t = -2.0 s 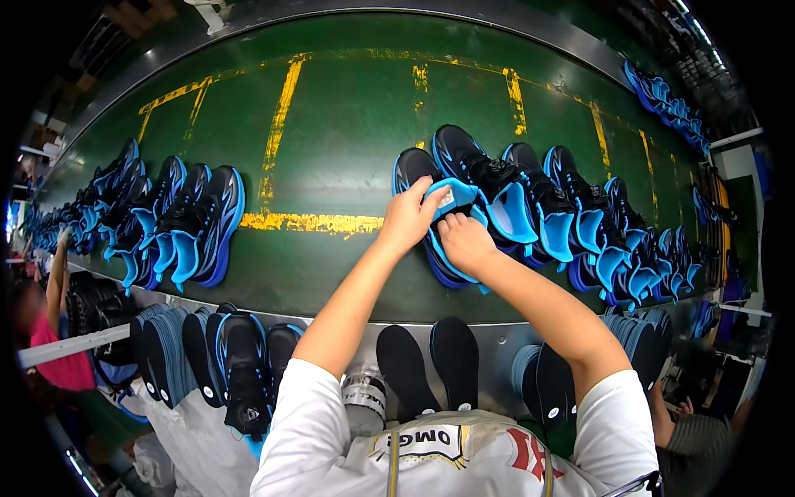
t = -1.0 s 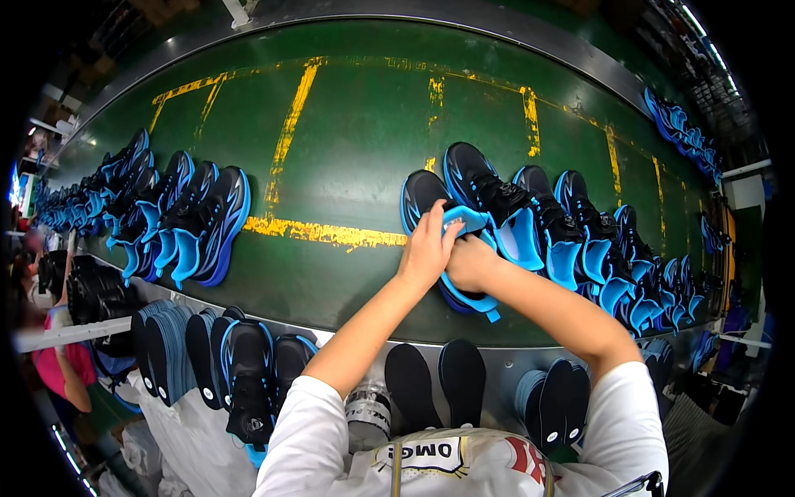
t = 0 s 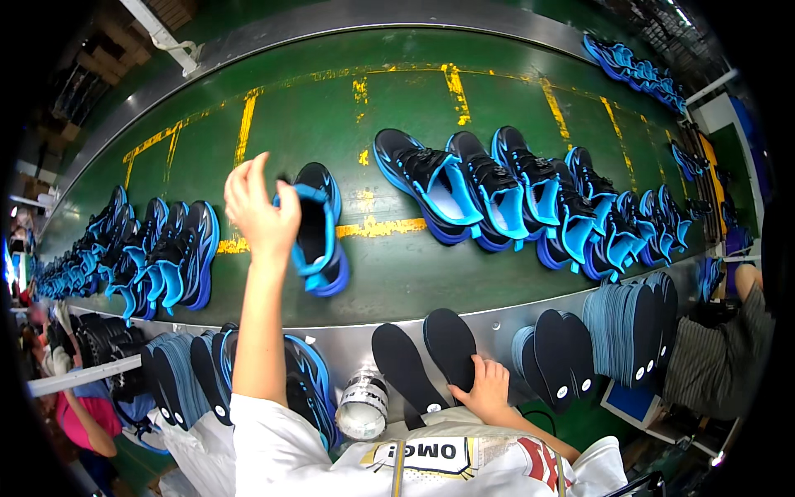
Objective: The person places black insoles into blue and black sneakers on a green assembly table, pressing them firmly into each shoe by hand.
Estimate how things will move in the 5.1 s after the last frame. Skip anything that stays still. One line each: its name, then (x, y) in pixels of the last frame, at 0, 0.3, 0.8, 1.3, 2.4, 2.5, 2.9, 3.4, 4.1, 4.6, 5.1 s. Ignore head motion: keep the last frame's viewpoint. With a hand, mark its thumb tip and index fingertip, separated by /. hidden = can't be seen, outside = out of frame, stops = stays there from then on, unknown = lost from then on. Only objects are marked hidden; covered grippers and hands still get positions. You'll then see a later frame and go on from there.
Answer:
black and blue sneaker: (426, 184) (426, 184) (419, 225) (417, 220) (428, 230) (429, 228) (436, 224) (431, 235) (368, 220) stops
black and blue sneaker: (487, 190) (487, 190) (487, 190) (487, 190) (487, 190) (487, 190) (487, 190) (487, 190) (486, 192) (481, 221) (478, 217)
black insole: (312, 236) (305, 254) (305, 254) (305, 254) (305, 254) (305, 254) (305, 254) (305, 254) hidden hidden hidden
black insole: (452, 350) (455, 339) (497, 270) (435, 235) (440, 239) (440, 238) (457, 245) (442, 246) (367, 244) stops
black insole: hidden hidden hidden hidden hidden hidden (583, 329) (583, 329) (597, 338) (539, 244) (500, 237)
left hand: (280, 182)/(268, 155) (449, 178)/(422, 144) (404, 196)/(395, 189) (407, 201)/(400, 200) (415, 212)/(410, 204) (417, 208)/(410, 197) (440, 222)/(425, 203) (403, 239)/(405, 230) (501, 176)/(485, 152) (494, 200)/(476, 194) (492, 196)/(476, 205)
right hand: (454, 388)/(474, 357) (480, 376)/(493, 349) (496, 269)/(499, 270) (448, 267)/(458, 249) (458, 257)/(459, 250) (456, 254)/(459, 248) (459, 283)/(471, 266) (475, 315)/(475, 292) (579, 376)/(598, 364) (551, 278)/(556, 275) (501, 277)/(509, 258)

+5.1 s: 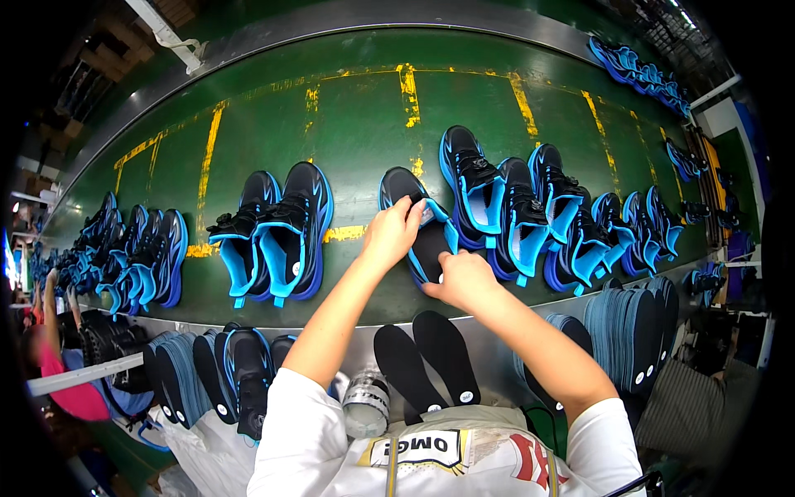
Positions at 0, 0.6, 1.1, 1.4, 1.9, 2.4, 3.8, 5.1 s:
black and blue sneaker: (416, 226) (418, 230) (422, 228) (423, 233) (400, 238) stops
black and blue sneaker: (472, 186) (472, 186) (472, 186) (472, 186) (472, 186) (472, 186) (475, 237) (467, 233)
black insole: (430, 248) (427, 245) (438, 252) (442, 259) (418, 254) hidden (410, 252) (410, 252)
black insole: hidden hidden hidden hidden hidden hidden (624, 303) (474, 246)
left hand: (422, 205)/(409, 214) (417, 208)/(406, 218) (430, 219)/(422, 196) (438, 238)/(426, 216) (391, 242)/(378, 219) (479, 249)/(483, 211) (464, 213)/(451, 205) (468, 221)/(455, 214)
right hand: (433, 290)/(446, 270) (433, 265)/(434, 259) (435, 284)/(458, 289) (459, 300)/(464, 295) (499, 294)/(508, 266) (494, 284)/(522, 252) (629, 342)/(634, 328) (485, 258)/(485, 254)

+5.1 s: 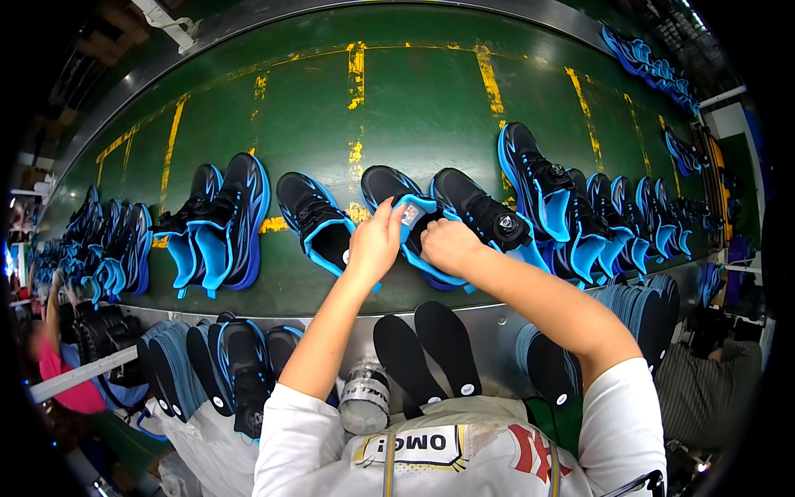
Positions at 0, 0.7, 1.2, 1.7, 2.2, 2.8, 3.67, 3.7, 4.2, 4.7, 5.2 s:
black and blue sneaker: (412, 221) (411, 220) (415, 232) (390, 212) stops
black and blue sneaker: (484, 217) (484, 217) (484, 217) (484, 217) (483, 223) (469, 217) (475, 226) (475, 227) (478, 224) (454, 225) (440, 208)
black insole: (420, 236) (423, 239) (442, 254) (397, 226) stops
black insole: hidden hidden hidden (593, 342) (593, 348) (496, 227) (488, 232) (488, 232) (501, 244) (481, 231) hidden
left hand: (402, 211)/(392, 202) (404, 211)/(390, 187) (415, 257)/(408, 243) (336, 192)/(326, 190) (527, 257)/(498, 234) (490, 194)/(477, 213) (492, 200)/(466, 192) (492, 200)/(464, 188) (485, 224)/(485, 207) (448, 212)/(446, 207) (517, 181)/(521, 174)
right hand: (431, 250)/(433, 244) (431, 279)/(448, 272) (462, 318)/(464, 305) (537, 340)/(542, 326) (581, 388)/(600, 374) (496, 249)/(497, 240) (502, 254)/(502, 250) (502, 253)/(503, 249) (502, 280)/(509, 264) (493, 305)/(498, 265) (604, 360)/(617, 333)

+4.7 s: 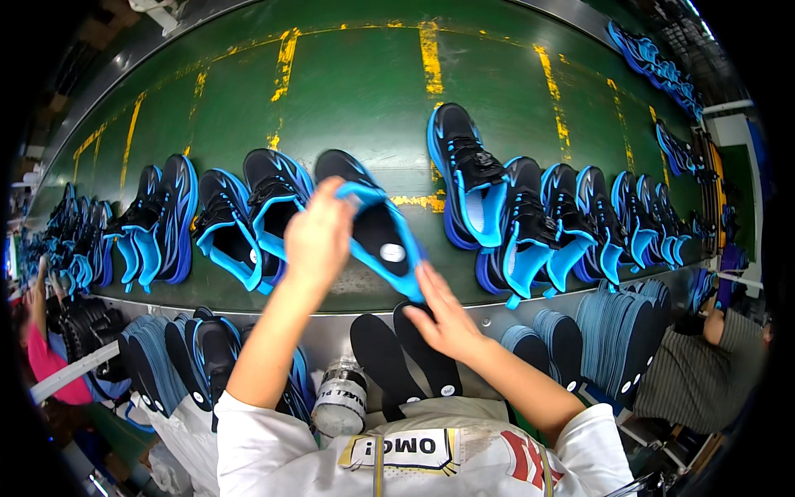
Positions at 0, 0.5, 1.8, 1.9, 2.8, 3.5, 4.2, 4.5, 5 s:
black and blue sneaker: (370, 224) (348, 209) stops
black and blue sneaker: (467, 176) (466, 175) (437, 207) (435, 207) (440, 211) (429, 215) (432, 205) stops
black insole: (379, 236) hidden (348, 232) stops
black insole: (564, 348) (572, 344) (452, 224) (446, 218) (445, 220) (450, 247) (436, 227) stops
black insole: hidden hidden hidden hidden hidden (607, 339) (610, 343) (611, 344) (616, 280)
left hand: (349, 213)/(346, 207) (435, 175)/(445, 165) (451, 185)/(422, 199) (449, 182)/(419, 201) (456, 180)/(440, 160) (420, 239)/(428, 224) (538, 246)/(544, 214) (550, 174)/(526, 159) (541, 187)/(518, 189)
right hand: (410, 314)/(416, 271) (560, 376)/(578, 348) (459, 264)/(464, 254) (452, 247)/(454, 240) (459, 252)/(457, 247) (473, 314)/(471, 297) (585, 284)/(605, 254) (564, 394)/(589, 358) (605, 320)/(613, 312)

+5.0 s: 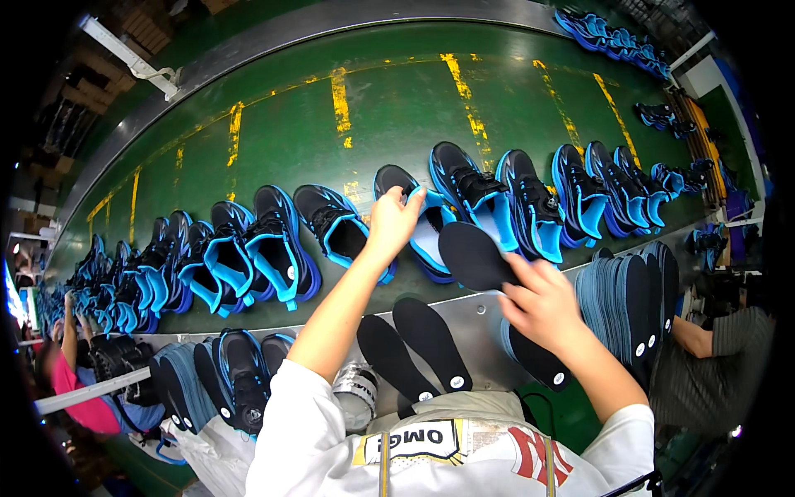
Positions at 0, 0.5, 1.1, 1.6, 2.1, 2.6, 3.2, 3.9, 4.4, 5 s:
black and blue sneaker: (473, 198) (473, 198) (473, 198) (473, 198) (473, 198) (473, 198) (473, 198) (486, 199) (489, 206) (489, 210)
black insole: (478, 258) (433, 231) (432, 227) (431, 228) (436, 237) (419, 231) stops
black insole: hidden hidden hidden hidden hidden (595, 312) (602, 314) (577, 231) (509, 220) (496, 221)
left hand: (422, 192)/(409, 198) (428, 195)/(413, 208) (426, 200)/(411, 220) (425, 199)/(406, 189) (424, 224)/(415, 215) (389, 213)/(381, 211) (385, 194)/(381, 200) (494, 165)/(478, 165) (506, 185)/(483, 182) (494, 187)/(476, 201)
right hand: (507, 302)/(514, 292) (437, 264)/(446, 243) (431, 252)/(439, 247) (438, 249)/(438, 245) (453, 270)/(455, 257) (447, 285)/(446, 267) (600, 349)/(612, 317) (557, 226)/(560, 232) (519, 255)/(522, 244) (500, 235)/(501, 232)

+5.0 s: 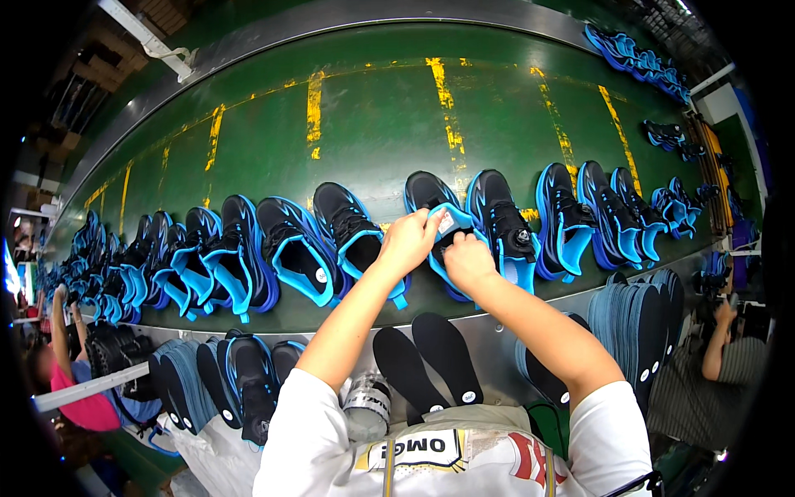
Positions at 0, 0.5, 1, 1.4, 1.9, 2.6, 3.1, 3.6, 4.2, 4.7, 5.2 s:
black and blue sneaker: (443, 232) (445, 236) (442, 236) (441, 240) (409, 227) stops
black and blue sneaker: (502, 227) (502, 227) (502, 227) (502, 227) (502, 227) (487, 238) (482, 237) stops
black insole: (448, 245) (453, 249) (451, 257) (453, 261) (419, 250) stops
black insole: hidden hidden hidden hidden (598, 340) (594, 315) (508, 259) (501, 262) (486, 247) (491, 252) (504, 259)
left hand: (442, 214)/(425, 225) (444, 214)/(430, 227) (447, 219)/(440, 205) (444, 239)/(440, 228) (393, 208)/(391, 224) (503, 244)/(510, 214) (506, 221)/(487, 218) (505, 237)/(494, 220) (488, 223)/(471, 232) (491, 222)/(473, 213) (483, 248)/(484, 242)
right hand: (453, 259)/(457, 255) (460, 278)/(463, 268) (449, 289)/(465, 286) (473, 318)/(475, 303) (480, 321)/(481, 290) (597, 353)/(608, 333) (513, 266)/(517, 265) (501, 283)/(510, 274) (480, 262)/(482, 258) (490, 280)/(492, 272) (505, 306)/(509, 297)

